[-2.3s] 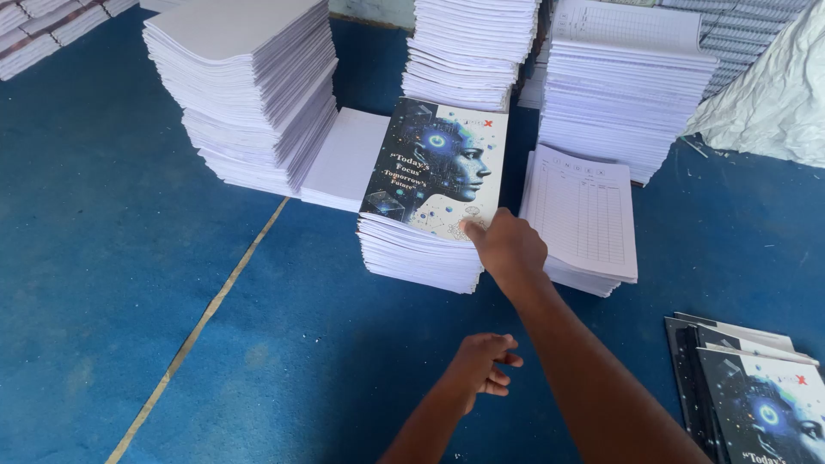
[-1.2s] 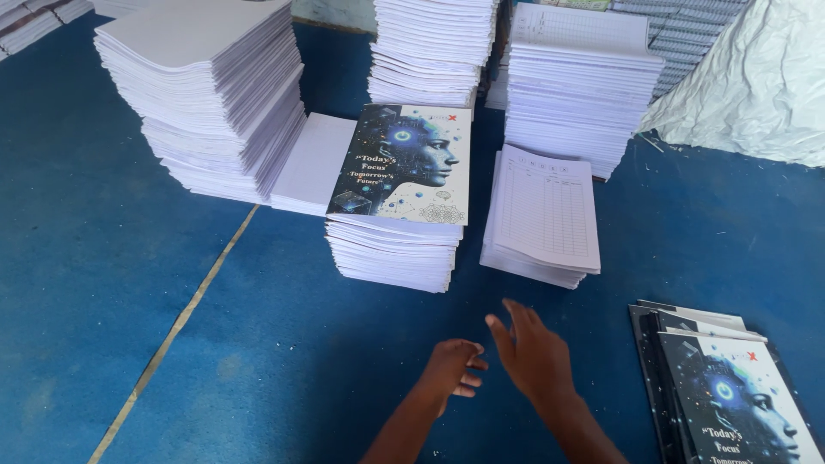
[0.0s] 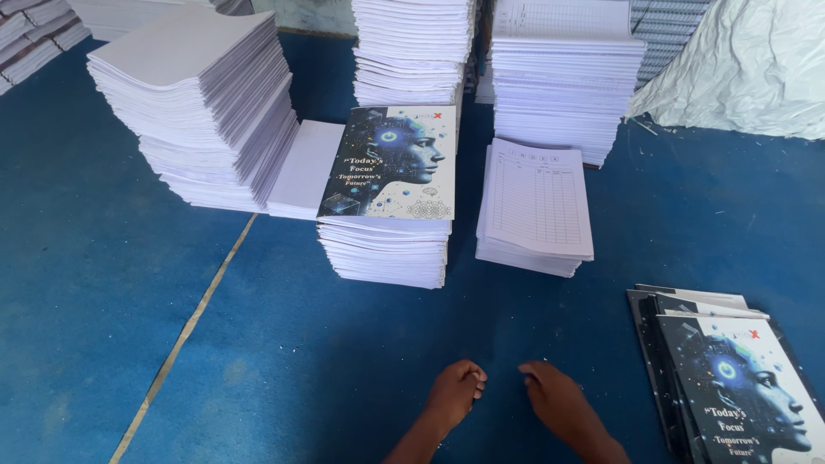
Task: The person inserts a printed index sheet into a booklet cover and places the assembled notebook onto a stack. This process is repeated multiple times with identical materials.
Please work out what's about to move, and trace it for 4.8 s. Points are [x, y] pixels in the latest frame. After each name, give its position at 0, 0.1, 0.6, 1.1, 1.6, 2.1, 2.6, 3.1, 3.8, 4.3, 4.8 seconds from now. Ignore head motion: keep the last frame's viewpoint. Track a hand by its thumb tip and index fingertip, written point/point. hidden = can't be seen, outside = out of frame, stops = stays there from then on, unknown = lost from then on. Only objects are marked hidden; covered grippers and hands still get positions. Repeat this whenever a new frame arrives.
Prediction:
booklet cover with blue robot face print: [740, 391] [740, 391] [740, 391] [722, 386] [716, 382] [688, 376] [650, 374] [624, 375] [590, 372] [572, 372] [570, 370]
left hand: [474, 373]/[486, 382] [473, 373]/[485, 380] [465, 367]/[480, 375] [459, 368]/[472, 373] [457, 364]/[468, 371] [455, 364]/[466, 370] [461, 365]/[468, 371] [517, 372]/[520, 377] [532, 369]/[534, 368] [514, 393]/[511, 380] [516, 389]/[513, 374]
right hand: [527, 376]/[519, 363] [549, 383]/[541, 370] [643, 367]/[636, 347] [663, 366]/[713, 363] [633, 389]/[694, 394] [618, 380]/[638, 384] [574, 376]/[594, 385] [548, 376]/[568, 382] [542, 367]/[546, 369] [587, 362]/[615, 349] [593, 367]/[621, 358]

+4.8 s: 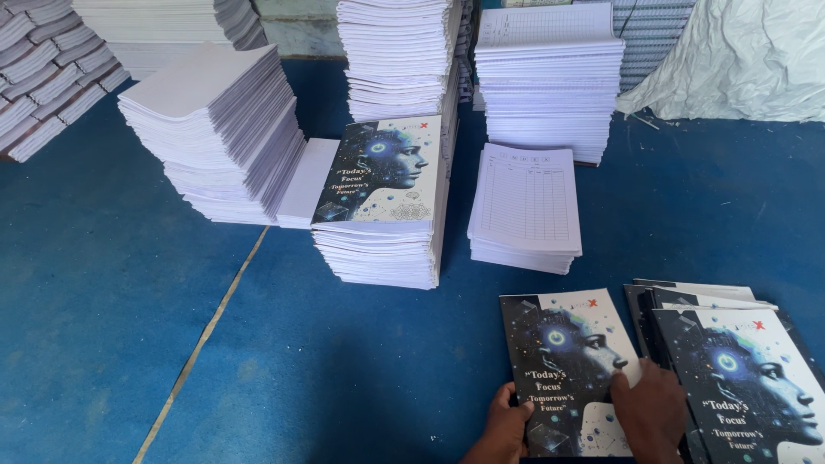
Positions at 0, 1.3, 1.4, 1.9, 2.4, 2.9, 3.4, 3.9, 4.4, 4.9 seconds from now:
booklet cover with blue robot face print: [576, 369] [579, 364] [577, 363] [561, 360] [555, 366] [541, 365] [541, 365] [528, 366] [518, 370] [514, 375]
left hand: [534, 394]/[531, 378] [534, 396]/[524, 380] [535, 396]/[525, 382] [542, 359]/[537, 348] [534, 328]/[526, 322] [510, 336]/[502, 315] [486, 334]/[482, 319] [456, 342]/[458, 327] [435, 359]/[439, 347] [415, 366]/[413, 356]
right hand: [615, 370]/[646, 360] [632, 359]/[647, 352] [628, 359]/[643, 345] [584, 341]/[593, 323] [552, 333]/[541, 344] [518, 357]/[519, 355] [501, 366]/[531, 354] [501, 389]/[543, 365] [506, 402]/[545, 368] [508, 411]/[544, 369]

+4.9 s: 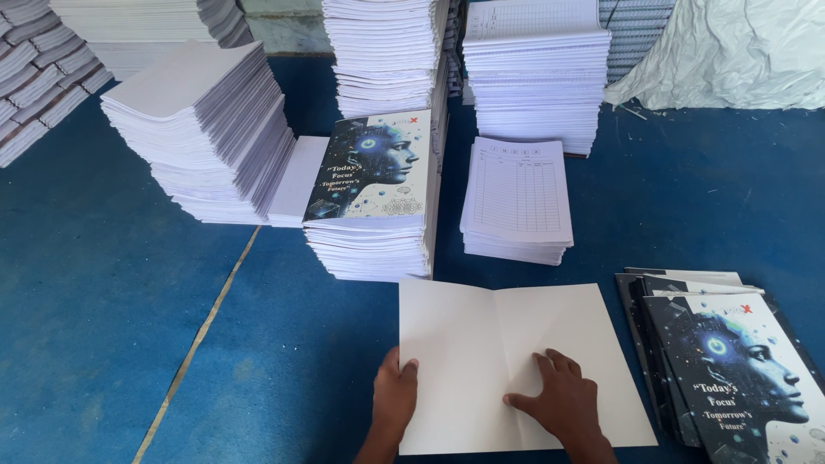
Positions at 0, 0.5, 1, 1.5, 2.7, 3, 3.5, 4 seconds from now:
booklet cover with blue robot face print: [511, 366] [504, 365] [503, 368] [494, 370] stops
left hand: [412, 361]/[410, 352] [399, 366]/[387, 345] [414, 377]/[396, 352] [414, 380]/[394, 356] [454, 297]/[452, 293] [458, 255]/[455, 251] [462, 221]/[454, 226] [467, 224]/[458, 227]
right hand: [505, 402]/[540, 360] [501, 410]/[533, 362] [500, 413]/[530, 363] [495, 413]/[526, 361] [485, 419]/[517, 365] [485, 421]/[517, 368] stops

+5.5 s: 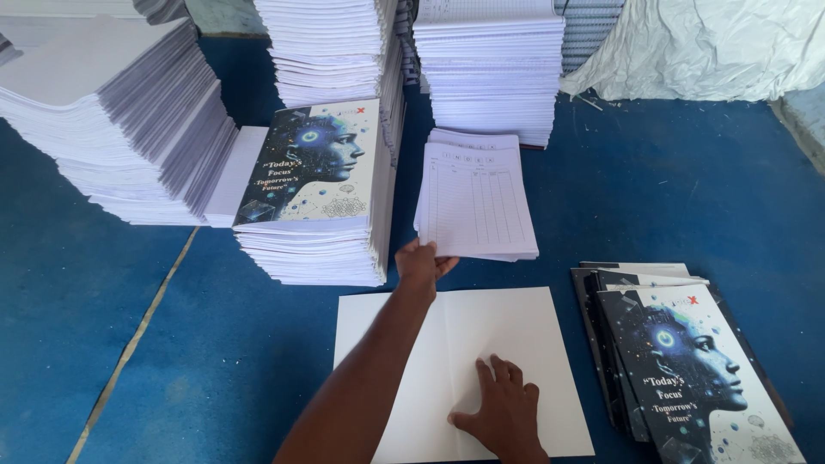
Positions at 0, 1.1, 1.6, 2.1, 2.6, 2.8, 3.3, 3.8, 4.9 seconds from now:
bundle of printed index sheets: [477, 198] [484, 255] [491, 285] [495, 313] [513, 338] [518, 339] [527, 346] [526, 351] [523, 353]
left hand: [430, 243]/[430, 239] [434, 309]/[444, 302] [436, 341]/[447, 333] [437, 372]/[447, 364] [457, 396]/[463, 384] [463, 400]/[469, 388] [465, 402]/[466, 397] [370, 366]/[361, 360] [360, 363]/[343, 346]
right hand: [450, 418]/[483, 363] [490, 370]/[492, 358] [536, 343]/[527, 346] [583, 314]/[535, 323] [546, 341]/[544, 342] [550, 346]/[547, 348] [557, 349]/[555, 352] [554, 354]/[553, 355] [551, 359]/[549, 356]

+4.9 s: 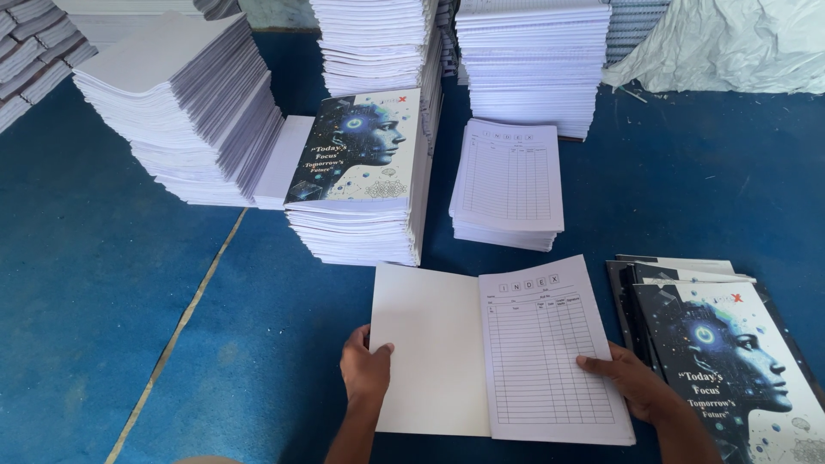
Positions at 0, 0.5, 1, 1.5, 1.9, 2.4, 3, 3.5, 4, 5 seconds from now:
booklet cover with blue robot face print: [485, 353] [486, 352] [489, 352] [500, 352] [504, 353] [501, 352] [524, 353] [517, 348] stops
bundle of printed index sheets: [550, 349] [549, 350] [545, 351] [545, 352] [544, 353] [539, 354] [536, 356] [524, 353] [516, 353] [514, 355]
left hand: [387, 347]/[372, 330] [395, 341]/[385, 327] [426, 346]/[432, 335] [462, 343]/[467, 328] [512, 348]/[487, 329] [475, 333]/[477, 335] [487, 349]/[481, 347] [477, 361]/[469, 345] [459, 371]/[467, 343] [472, 378]/[471, 353]
right hand: [579, 357]/[578, 355] [578, 359]/[578, 354] [574, 357]/[572, 353] [571, 358]/[570, 356] [570, 358]/[570, 354] [562, 360]/[561, 356] [561, 362]/[557, 351] [552, 352]/[546, 348] [535, 365]/[549, 345] [549, 364]/[564, 376]

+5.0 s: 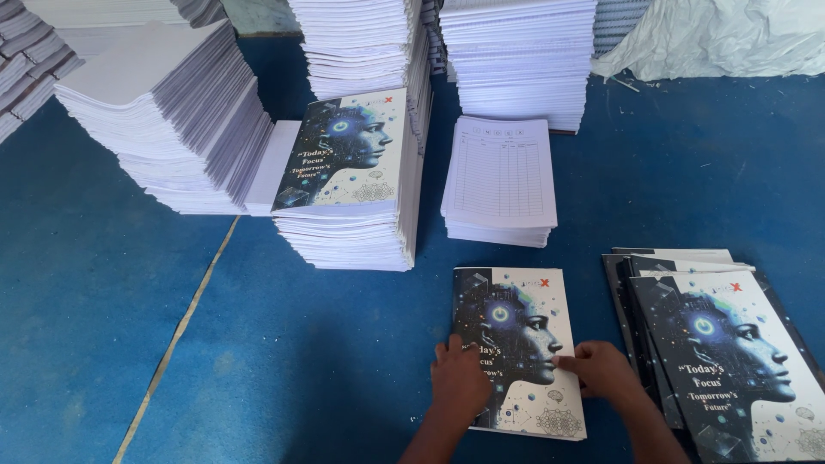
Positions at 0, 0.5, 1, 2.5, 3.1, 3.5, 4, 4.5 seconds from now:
booklet cover with blue robot face print: [516, 348] [512, 350] [517, 348] [509, 320] [500, 308] [498, 280] [512, 249] [459, 166]
bundle of printed index sheets: [517, 351] [513, 352] [519, 351] [509, 323] [500, 310] [498, 283] [512, 252] [460, 169]
left hand: [475, 376]/[473, 351] [457, 342]/[447, 332] [472, 331]/[477, 335] [482, 322]/[486, 314] [462, 307]/[464, 300] [462, 283]/[462, 278] [463, 252]/[465, 246] [396, 228]/[383, 202]
right hand: [553, 358]/[569, 370] [552, 361]/[566, 370] [554, 360]/[567, 372] [548, 341]/[552, 348] [544, 342]/[537, 342] [551, 352]/[545, 349] [575, 335]/[567, 323] [522, 238]/[514, 231]

